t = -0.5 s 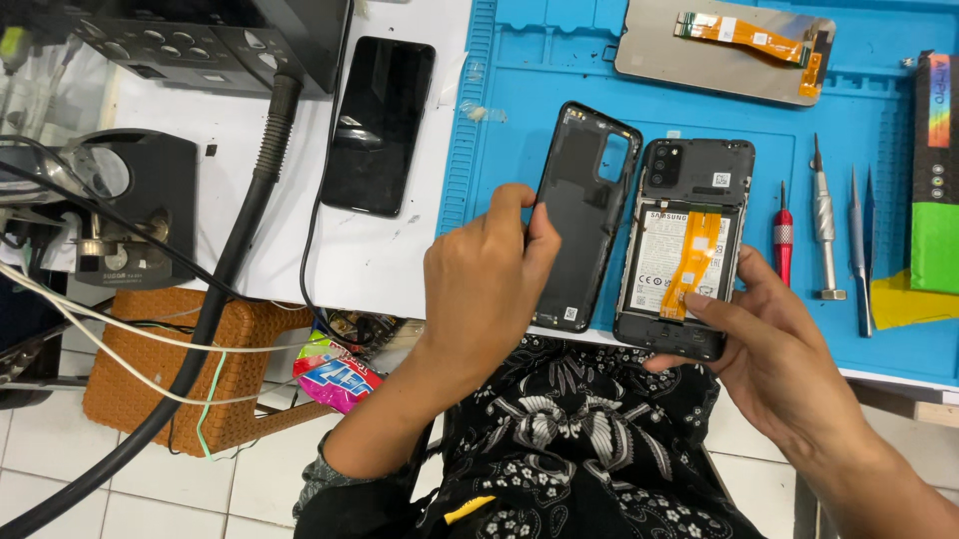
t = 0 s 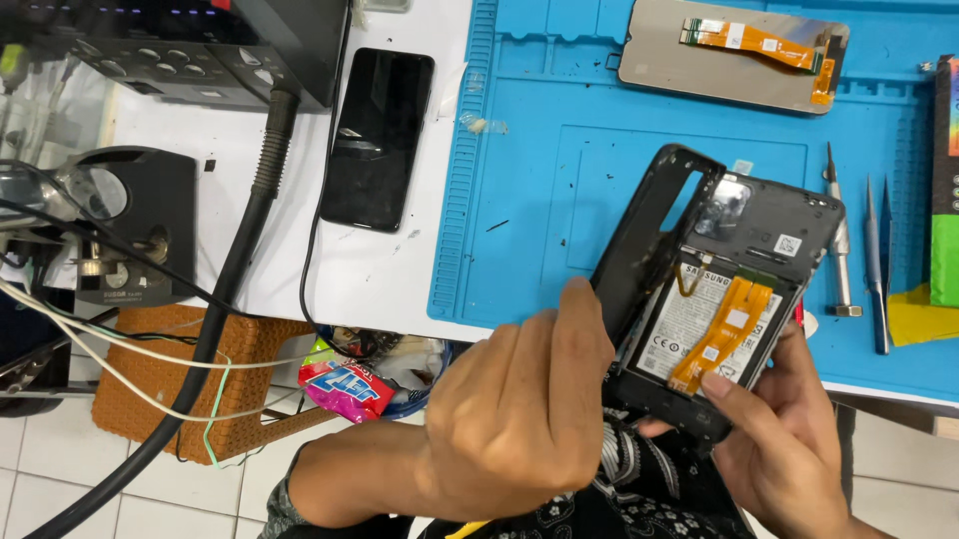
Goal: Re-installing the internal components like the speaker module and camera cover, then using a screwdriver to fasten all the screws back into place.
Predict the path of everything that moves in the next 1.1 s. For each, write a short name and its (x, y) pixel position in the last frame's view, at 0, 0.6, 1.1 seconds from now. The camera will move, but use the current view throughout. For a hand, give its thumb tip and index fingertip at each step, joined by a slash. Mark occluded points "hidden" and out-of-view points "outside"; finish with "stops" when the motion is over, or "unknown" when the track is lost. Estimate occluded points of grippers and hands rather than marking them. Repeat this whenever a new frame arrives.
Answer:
black phone back cover: (647, 247) (661, 263) (652, 245)
opened Samsung phone with exposed battery: (722, 304) (753, 317) (718, 300)
left hand: (590, 312)/(576, 283) (595, 316)/(579, 293) (605, 283)/(594, 252)
right hand: (715, 373)/(739, 292) (737, 384)/(751, 308) (696, 359)/(728, 301)

